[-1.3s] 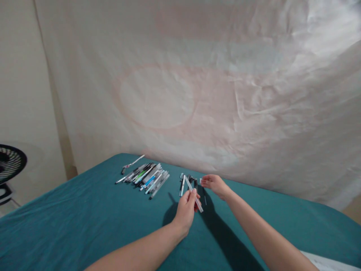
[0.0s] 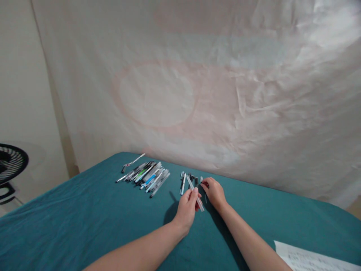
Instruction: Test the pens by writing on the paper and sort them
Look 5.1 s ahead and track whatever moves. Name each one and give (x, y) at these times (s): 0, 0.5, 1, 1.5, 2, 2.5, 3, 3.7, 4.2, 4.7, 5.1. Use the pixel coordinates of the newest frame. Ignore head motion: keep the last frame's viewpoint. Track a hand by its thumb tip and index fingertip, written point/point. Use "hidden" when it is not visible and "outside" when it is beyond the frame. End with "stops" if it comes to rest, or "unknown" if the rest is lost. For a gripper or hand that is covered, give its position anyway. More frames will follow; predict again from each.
translucent pen barrel: (195, 193) (199, 196) (215, 192) (216, 187) stops
frosted grey pen: (160, 184) (160, 184) (160, 184) (168, 185) (177, 186) (187, 186) (220, 217) (198, 222) (196, 220) (195, 222) (199, 225)
left hand: (197, 189)/(201, 197) (201, 191)/(204, 199) (191, 188)/(190, 186) (165, 178)/(163, 178) (167, 182)/(164, 179) (191, 183)/(186, 188) (210, 196)/(212, 200) (205, 194)/(207, 202) (205, 193)/(206, 203) (205, 194)/(206, 203) (203, 197)/(207, 205)
right hand: (204, 185)/(202, 184) (202, 179)/(200, 185) (211, 178)/(210, 183) (209, 181)/(209, 183) (211, 183)/(209, 184) (208, 175)/(204, 179) (201, 189)/(209, 194) (201, 191)/(206, 200) stops

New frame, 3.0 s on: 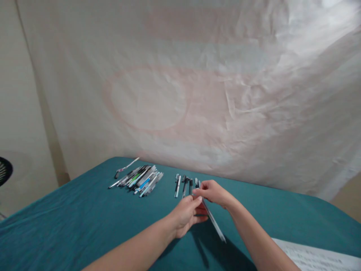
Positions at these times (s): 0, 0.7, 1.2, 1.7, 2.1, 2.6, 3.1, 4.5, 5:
frosted grey pen: (212, 217) (191, 224) (189, 222) (188, 224) (192, 227) (189, 227) (196, 230) (197, 225) (197, 209)
left hand: (202, 197)/(204, 201) (198, 196)/(200, 204) (197, 195)/(199, 204) (198, 195)/(200, 204) (196, 199)/(200, 206) (196, 197)/(198, 207) (200, 204)/(205, 208) (201, 206)/(203, 205) (193, 193)/(195, 193)
right hand: (194, 191)/(202, 195) (194, 193)/(199, 201) (194, 194)/(198, 201) (195, 194)/(197, 202) (193, 194)/(198, 202) (193, 194)/(198, 203) (205, 181)/(205, 186) (204, 185)/(204, 185) (208, 199)/(201, 219)

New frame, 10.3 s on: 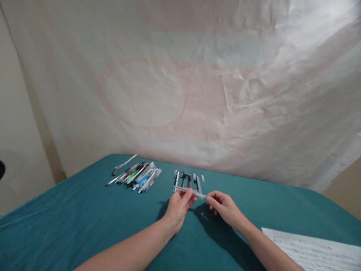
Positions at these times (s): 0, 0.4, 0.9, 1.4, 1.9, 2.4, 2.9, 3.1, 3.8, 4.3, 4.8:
frosted grey pen: (191, 192) (191, 192) (191, 192) (190, 191) (188, 191) (189, 191) (189, 191) (189, 191) (193, 193) (180, 188) (184, 190)
small black pen tip: hidden hidden hidden (207, 196) (204, 181) stops
thin ink refill: hidden hidden hidden hidden hidden hidden hidden hidden hidden (220, 194) (208, 187)
left hand: (192, 190)/(191, 190) (192, 191)/(191, 190) (192, 190)/(191, 191) (190, 189)/(190, 191) (189, 189)/(189, 191) (190, 189)/(189, 191) (190, 189)/(190, 190) (190, 188)/(189, 190) (195, 192)/(195, 191) (180, 185)/(183, 187) (185, 187)/(188, 189)
right hand: (208, 197)/(207, 203) (208, 195)/(205, 202) (207, 198)/(206, 200) (209, 199)/(207, 199) (206, 183)/(203, 181) (206, 182)/(203, 181) (205, 181)/(204, 182) (206, 176)/(205, 180) (208, 207)/(207, 210) (233, 204)/(235, 210) (212, 196)/(217, 203)

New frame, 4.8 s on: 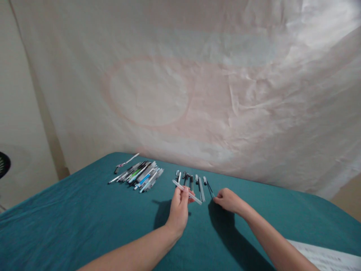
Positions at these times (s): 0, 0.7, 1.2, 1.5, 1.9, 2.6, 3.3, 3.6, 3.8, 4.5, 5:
frosted grey pen: (187, 192) (191, 190) (211, 188) stops
grey pen with dark grip: (155, 180) (155, 180) (155, 180) (155, 180) (162, 179) (178, 178) (224, 225) (222, 225) (222, 226) (224, 225) (222, 222)
left hand: (187, 189)/(190, 191) (195, 192)/(197, 192) (191, 188)/(192, 190) (189, 185)/(189, 185) (166, 178)/(166, 175) (181, 175)/(182, 176) (226, 209)/(226, 216) (227, 212)/(224, 219) (227, 213)/(225, 220) (224, 209)/(229, 219) (222, 210)/(223, 218)
right hand: (215, 199)/(220, 206) (198, 202)/(198, 204) (213, 192)/(214, 194) (212, 191)/(213, 194) (213, 193)/(214, 194) (215, 195)/(214, 197) (223, 194)/(225, 204) (224, 197)/(227, 207) (225, 197)/(228, 207) (226, 195)/(224, 203) (228, 195)/(223, 195)

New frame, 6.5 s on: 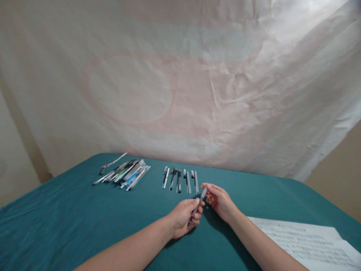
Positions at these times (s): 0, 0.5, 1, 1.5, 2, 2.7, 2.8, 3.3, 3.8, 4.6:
frosted grey pen top: hidden hidden hidden (209, 187) (201, 180) (198, 177) stops
left hand: (200, 199)/(203, 205) (200, 200)/(203, 205) (200, 200)/(203, 205) (203, 200)/(205, 203) (202, 201)/(204, 203) (196, 197)/(199, 197) stops
right hand: (207, 186)/(204, 186) (207, 186)/(205, 188) (207, 185)/(207, 189) (213, 181)/(210, 178) (200, 173)/(203, 175) (201, 170)/(200, 174) (202, 173)/(199, 178) (201, 177)/(202, 180) (202, 179)/(203, 180) (203, 175)/(203, 179)

